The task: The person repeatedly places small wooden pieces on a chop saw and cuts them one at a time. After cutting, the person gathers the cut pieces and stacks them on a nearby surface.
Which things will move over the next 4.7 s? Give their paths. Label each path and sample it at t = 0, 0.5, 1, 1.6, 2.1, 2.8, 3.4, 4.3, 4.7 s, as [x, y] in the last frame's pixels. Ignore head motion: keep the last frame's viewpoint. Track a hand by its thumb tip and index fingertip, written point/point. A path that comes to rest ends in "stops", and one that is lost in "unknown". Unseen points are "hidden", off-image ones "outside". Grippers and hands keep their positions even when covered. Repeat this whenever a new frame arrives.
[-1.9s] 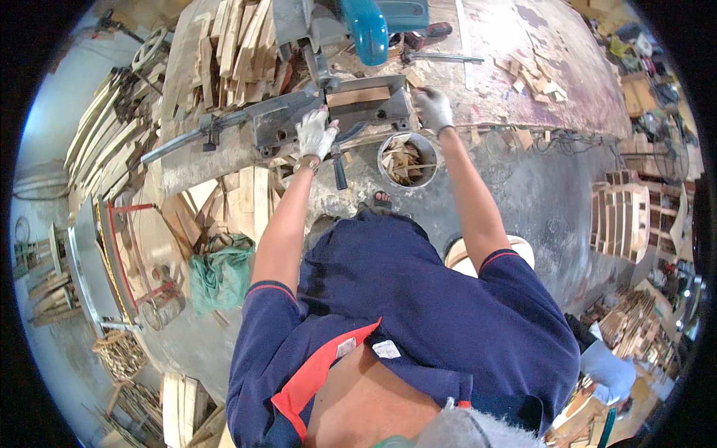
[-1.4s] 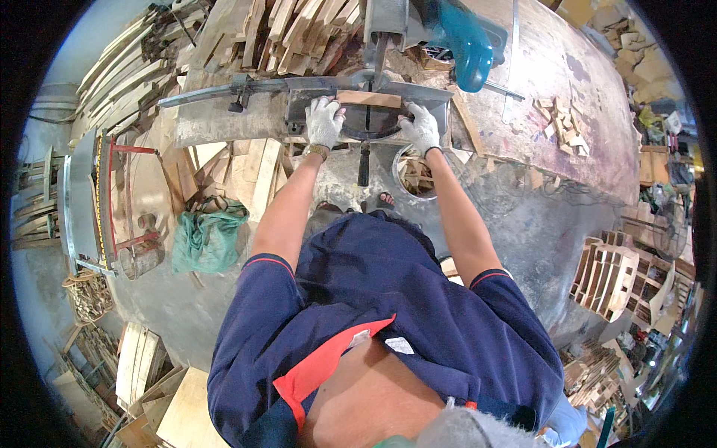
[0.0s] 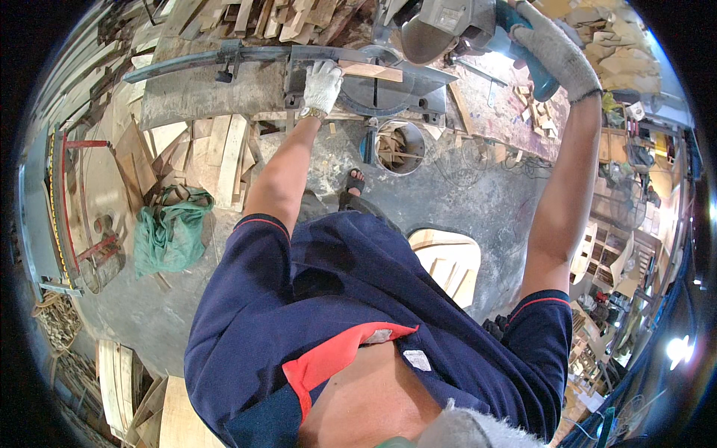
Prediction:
chop saw head with teal handle: [468, 27] [467, 31] [466, 36] [465, 39] [431, 74] [448, 55] [477, 24] stops
short reddish wood piece: [371, 72] [371, 72] [372, 72] [371, 72] [360, 72] [357, 74] [315, 172] [439, 141] [402, 162]
small reddish wood offcut: hidden hidden hidden hidden hidden hidden [380, 74] [477, 138] hidden
left hand: [340, 80]/[341, 72] [345, 76]/[340, 73] [344, 79]/[340, 74] [346, 77]/[339, 73] [342, 81]/[339, 74] [342, 84]/[335, 75] [310, 172]/[292, 166] [427, 170]/[428, 147] [405, 170]/[399, 153]
right hand: [523, 33]/[517, 11] [516, 35]/[513, 7] [512, 52]/[506, 25] [509, 56]/[507, 25] [430, 146]/[451, 119] [460, 102]/[469, 85] [384, 88]/[388, 74] [498, 150]/[492, 146] [468, 113]/[475, 109]

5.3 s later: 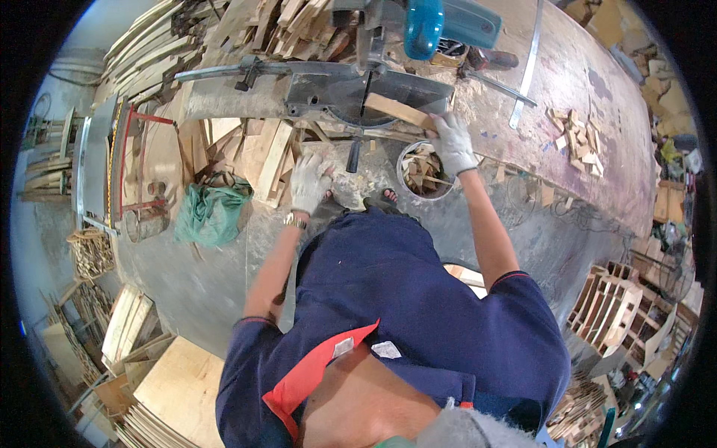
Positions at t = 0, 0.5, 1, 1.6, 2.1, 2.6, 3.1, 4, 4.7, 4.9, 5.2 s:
chop saw head with teal handle: [409, 18] [409, 18] [409, 18] [409, 18] [409, 18] [390, 53] [380, 26] [394, 23] stops
long tan wood strip: [400, 112] [367, 91] [374, 88] [376, 88] [381, 89] [369, 86] [381, 89] [379, 139] [453, 206] [528, 164] [446, 196]
left hand: [332, 168]/[324, 155] [341, 98]/[340, 90] [346, 93]/[343, 89] [348, 93]/[344, 88] [352, 92]/[348, 89] [355, 92]/[350, 89] [355, 92]/[348, 88] [356, 174]/[345, 164] [365, 193]/[361, 183] [364, 199]/[361, 189] [363, 207]/[362, 198]
right hand: [431, 133]/[433, 117] [401, 105]/[408, 95] [407, 105]/[417, 94] [406, 104]/[417, 94] [528, 61]/[520, 52] [426, 108]/[443, 88] [438, 24]/[465, 23] [387, 148]/[379, 151] [446, 216]/[453, 219] [489, 193]/[495, 196] [433, 209]/[436, 211]

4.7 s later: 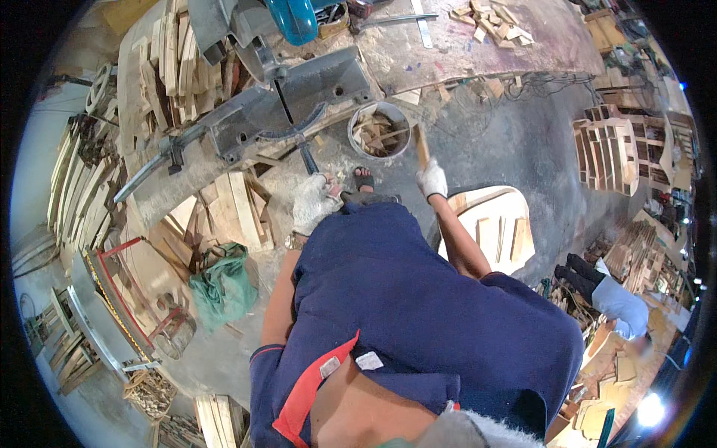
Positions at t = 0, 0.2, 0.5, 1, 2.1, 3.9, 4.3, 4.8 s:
chop saw head with teal handle: [263, 20] [263, 20] [263, 20] [263, 20] [263, 20] [239, 43] [230, 46] [239, 44]
long tan wood strip: [421, 148] [463, 71] [409, 143] [412, 135] [356, 117] [287, 94] stops
left hand: [339, 187]/[330, 180] [342, 193]/[334, 186] [346, 200]/[339, 192] [346, 198]/[336, 192] [327, 146]/[322, 136] [268, 113]/[264, 112] stops
right hand: [421, 160]/[429, 159] [446, 117]/[453, 116] [406, 161]/[410, 161] [408, 150]/[406, 153] [352, 122]/[346, 123] outside outside outside

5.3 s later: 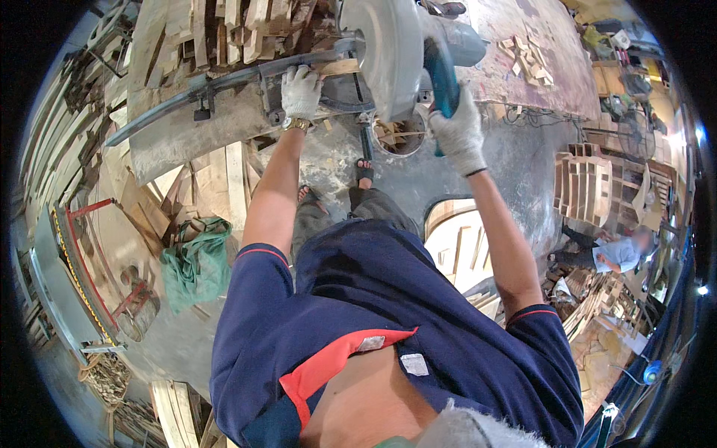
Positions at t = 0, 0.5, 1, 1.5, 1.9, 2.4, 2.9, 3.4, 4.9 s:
chop saw head with teal handle: [412, 54] [398, 56] [411, 7] outside outside stops
long tan wood strip: [341, 67] [349, 67] [358, 66] [380, 62] stops
short tan cut wood piece: hidden hidden hidden [288, 97] [327, 174] [451, 158] [492, 157] [531, 124] [507, 68]
left hand: [321, 80]/[313, 78] [314, 86]/[308, 80] [309, 73]/[299, 67] [295, 102]/[284, 95] [351, 153]/[339, 145] [452, 169]/[447, 161] [499, 160]/[491, 155] [532, 136]/[528, 133] [511, 73]/[503, 68]
right hand: [437, 110]/[447, 90] [409, 123]/[434, 100] [425, 52]/[436, 41] [479, 0]/outside [425, 252]/[421, 256] [427, 283]/[416, 285] [454, 253]/[445, 257] [474, 227]/[467, 229] [527, 82]/[528, 73]

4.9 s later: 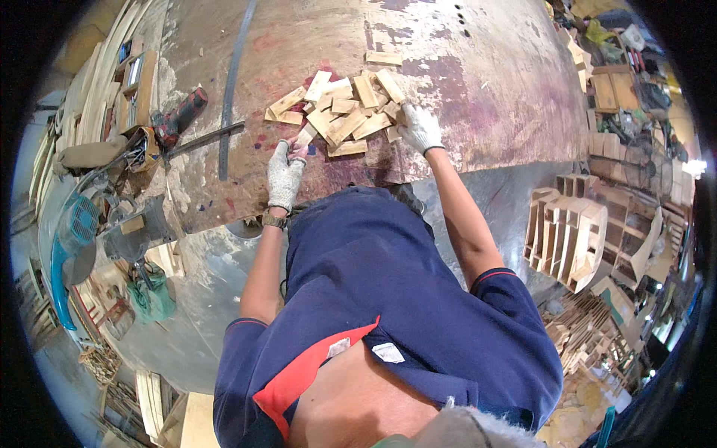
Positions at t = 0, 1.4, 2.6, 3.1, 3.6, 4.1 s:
small tan wood block: [383, 57] [383, 57] [459, 67] [492, 81] stops
small bunch of wood blocks: [391, 87] [495, 94] [503, 92] stops
left hand: [306, 147]/[300, 139] [382, 108]/[371, 93] [386, 99]/[371, 84] [313, 83]/[302, 77] [385, 111]/[366, 97] [347, 135]/[340, 119]
right hand: [399, 126]/[404, 109] [469, 108]/[484, 109] [429, 91]/[431, 87] [366, 100]/[362, 89] [379, 102]/[374, 104] [462, 91]/[472, 88]

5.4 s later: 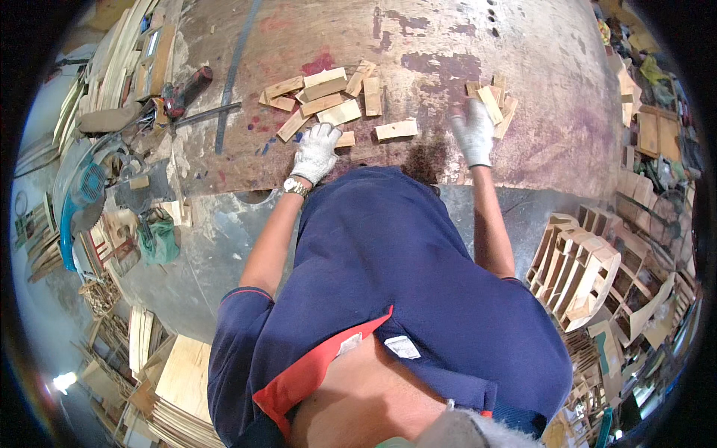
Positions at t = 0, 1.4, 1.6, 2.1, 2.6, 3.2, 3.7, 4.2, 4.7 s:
small tan wood block: [372, 96] [372, 96] [372, 96] [373, 99] [490, 100] hidden hidden hidden hidden
small pale wood block: [339, 113] [339, 110] [352, 121] [347, 119] hidden hidden hidden hidden hidden
thick pale wood block: [325, 83] [325, 83] [325, 83] [325, 83] [331, 77] [476, 91] hidden hidden hidden
left hand: [331, 152]/[337, 130] [364, 124]/[353, 107] [351, 132]/[341, 114] [346, 111]/[332, 110] [330, 92]/[324, 70] [341, 104]/[324, 76] [353, 105]/[344, 94] [303, 129]/[291, 111] [288, 101]/[282, 83]
right hand: [455, 110]/[466, 99] [457, 115]/[467, 112] [479, 103]/[499, 99] [363, 104]/[369, 101] [476, 103]/[504, 92] [459, 101]/[475, 97] [404, 113]/[407, 108] [484, 98]/[513, 93] [489, 144]/[503, 130]

